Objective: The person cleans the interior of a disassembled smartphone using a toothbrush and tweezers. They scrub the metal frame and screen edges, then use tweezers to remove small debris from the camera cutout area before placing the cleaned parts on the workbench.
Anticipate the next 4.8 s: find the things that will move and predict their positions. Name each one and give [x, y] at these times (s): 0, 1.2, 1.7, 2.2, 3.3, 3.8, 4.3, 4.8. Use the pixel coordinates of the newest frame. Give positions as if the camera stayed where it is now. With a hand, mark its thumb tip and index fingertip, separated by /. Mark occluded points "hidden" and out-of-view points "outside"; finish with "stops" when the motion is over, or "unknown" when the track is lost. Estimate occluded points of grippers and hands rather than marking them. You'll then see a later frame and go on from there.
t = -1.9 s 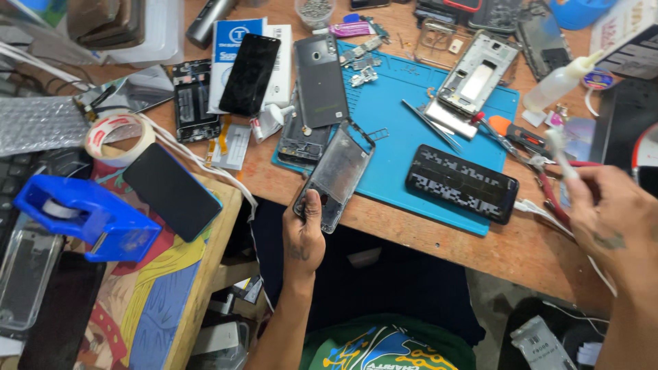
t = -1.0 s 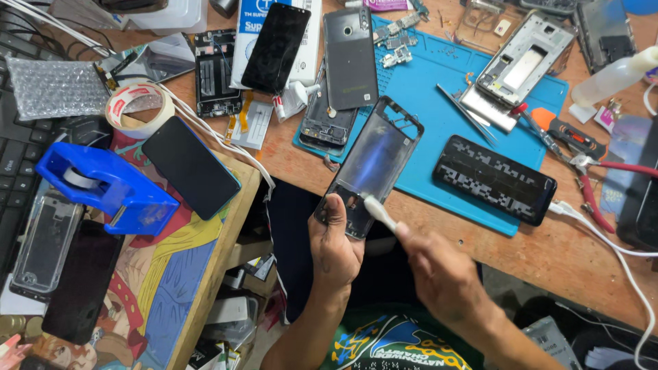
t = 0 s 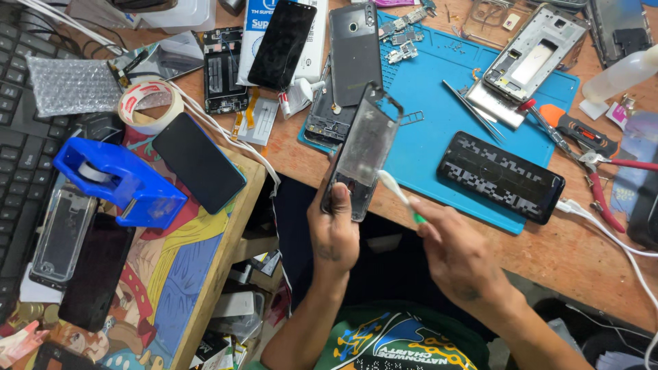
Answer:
black phone back housing with gray inner panel: [363, 152] [368, 167] [360, 186] [368, 199] [370, 208] [388, 229] [404, 244] [405, 243]
white and green toothbrush: [417, 216] [404, 208] [425, 188] [420, 171] [428, 190] [413, 209] [397, 207] [399, 210]
left hand: [341, 183]/[347, 155] [377, 200]/[343, 162] [352, 218]/[336, 169] [351, 222]/[348, 178] [343, 211]/[348, 181] [356, 225]/[368, 192] [367, 235]/[376, 191] [370, 232]/[381, 186]
right hand: [424, 226]/[416, 195] [409, 230]/[401, 192] [426, 211]/[420, 176] [425, 188]/[415, 154] [433, 208]/[424, 180] [423, 219]/[410, 201] [399, 224]/[395, 210] [400, 222]/[395, 210]

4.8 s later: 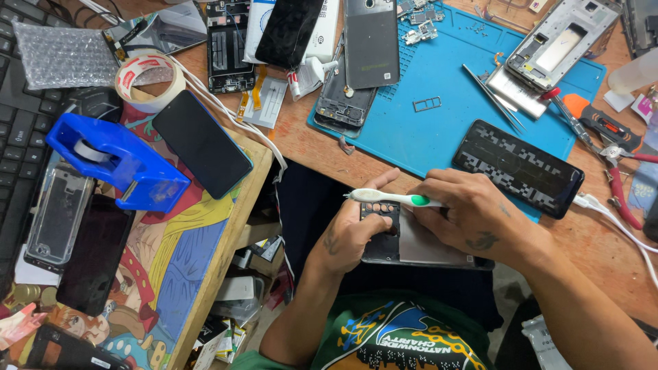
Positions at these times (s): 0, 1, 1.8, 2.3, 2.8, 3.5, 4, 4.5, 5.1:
black phone back housing with gray inner panel: [422, 234] [423, 231] [422, 225] [425, 237] [430, 249] [435, 257] [426, 212] [429, 200] [431, 201]
white and green toothbrush: [417, 200] [422, 196] [447, 206] [461, 216] [452, 204] [447, 199] [464, 172] [465, 163] [465, 166]
left hand: [385, 222]/[397, 174] [385, 220]/[406, 189] [408, 213]/[411, 199] [417, 236]/[422, 219] [416, 229]/[416, 216] [420, 225]/[416, 211] [414, 188]/[396, 172] [416, 172]/[401, 165] [412, 173]/[403, 166]
right hand: [417, 212]/[413, 200] [416, 210]/[416, 200] [430, 214]/[432, 199] [439, 231]/[459, 231] [436, 224]/[435, 223] [428, 219]/[419, 215] [441, 189]/[459, 193] [444, 178]/[450, 172] [442, 179]/[450, 173]

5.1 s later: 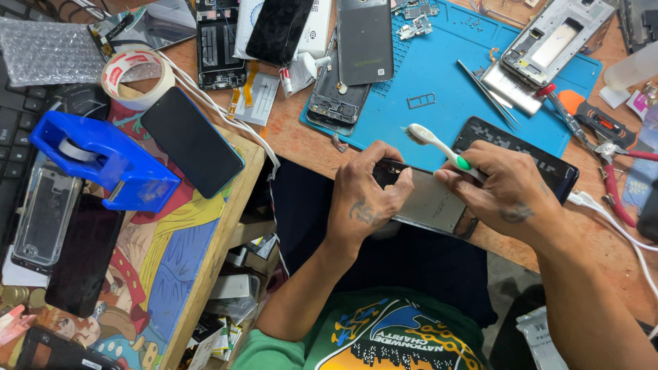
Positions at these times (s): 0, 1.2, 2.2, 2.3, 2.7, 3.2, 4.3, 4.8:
black phone back housing with gray inner panel: [428, 199] [428, 202] [425, 200] [425, 198] [426, 197] [428, 197] [432, 207] [432, 213]
white and green toothbrush: [463, 163] [477, 186] [480, 203] [483, 203] [494, 198] [495, 199] [511, 194] [519, 215]
left hand: [409, 172]/[400, 164] [405, 174]/[398, 166] [406, 172]/[396, 164] [404, 174]/[396, 167] [404, 171]/[394, 165] [406, 170]/[395, 166] [411, 190]/[401, 182] [412, 206]/[400, 195]
right hand: [439, 177]/[447, 171] [477, 199]/[464, 177] [478, 215]/[471, 186] [481, 217]/[476, 188] [486, 210]/[483, 184] [487, 208]/[485, 180] [490, 199]/[500, 173] [491, 212]/[500, 198]

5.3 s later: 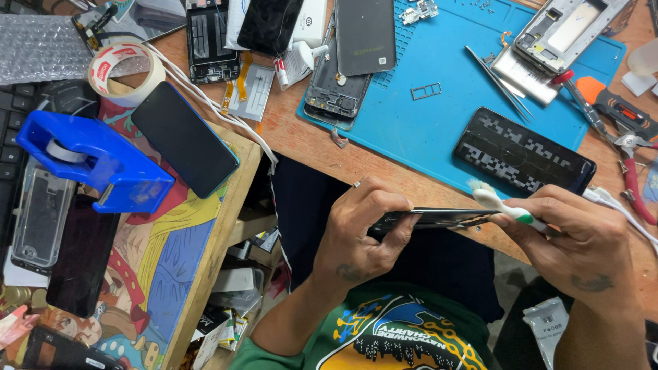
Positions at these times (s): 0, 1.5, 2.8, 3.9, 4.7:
black phone back housing with gray inner panel: [434, 219] [414, 128] [420, 133] stops
white and green toothbrush: [524, 218] [653, 154] [590, 153] stops
silver metal tweezers: [498, 83] [498, 83] [549, 120] [492, 175] [524, 154]
left hand: [419, 218]/[406, 208] [397, 150]/[384, 147] [406, 157]/[390, 153] [408, 158]/[393, 151] [403, 155]/[387, 149]
right hand: [494, 220]/[503, 202] [607, 138]/[629, 129] [507, 115]/[521, 105] [434, 162]/[447, 148] [448, 155]/[460, 137]

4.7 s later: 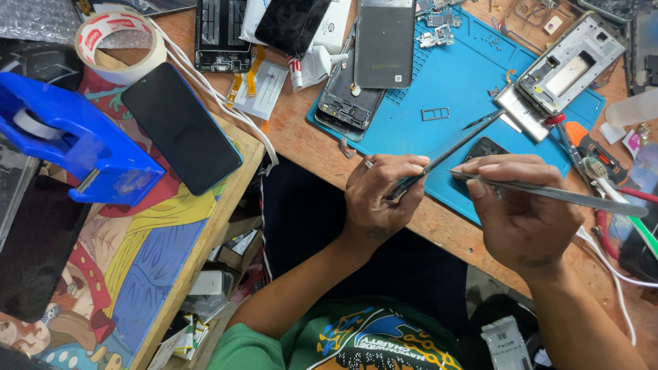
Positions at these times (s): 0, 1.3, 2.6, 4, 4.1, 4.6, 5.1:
black phone back housing with gray inner panel: [445, 155] [456, 193] [462, 204] [439, 217] [436, 223] [449, 254] [454, 260]
silver metal tweezers: [550, 192] [511, 214] [539, 212] [502, 204] [499, 206] [500, 212] [498, 214]
left hand: [423, 177]/[413, 170] [422, 179]/[424, 177] [430, 188]/[428, 180] [437, 223]/[400, 133] [425, 217]/[396, 139] [438, 227]/[413, 167] [454, 240]/[422, 173]
right hand: [471, 183]/[488, 168] [450, 195]/[468, 180] [472, 198]/[483, 184] [450, 207]/[441, 209] [449, 211]/[440, 214] [445, 212]/[439, 206] [443, 216]/[437, 214]

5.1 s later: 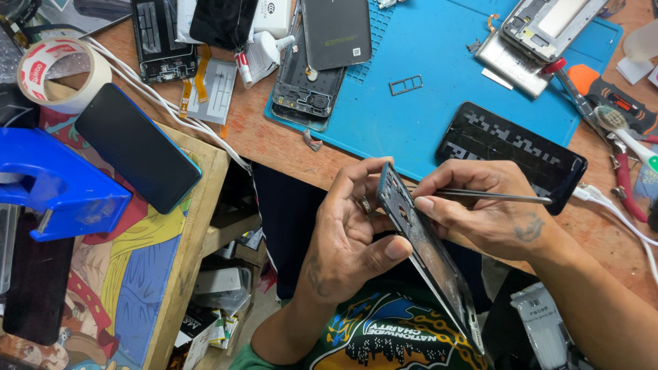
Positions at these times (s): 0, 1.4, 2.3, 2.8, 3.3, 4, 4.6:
black phone back housing with gray inner panel: [429, 255] [375, 213] [383, 197] [390, 204] [392, 209] [381, 181] [394, 181]
silver metal tweezers: [483, 195] [470, 193] [495, 193] [505, 190] [502, 190] [505, 184] [424, 240]
left hand: [404, 244]/[386, 161] [322, 189]/[353, 153] [342, 202]/[353, 169] [348, 207]/[353, 166] [355, 209]/[358, 171] [360, 199]/[365, 180] [370, 203]/[381, 185]
right hand: [423, 203]/[418, 200] [409, 209]/[409, 196] [426, 206]/[427, 184] [432, 209]/[431, 186] [432, 211]/[429, 187] [458, 184]/[460, 146] [399, 234]/[415, 229]

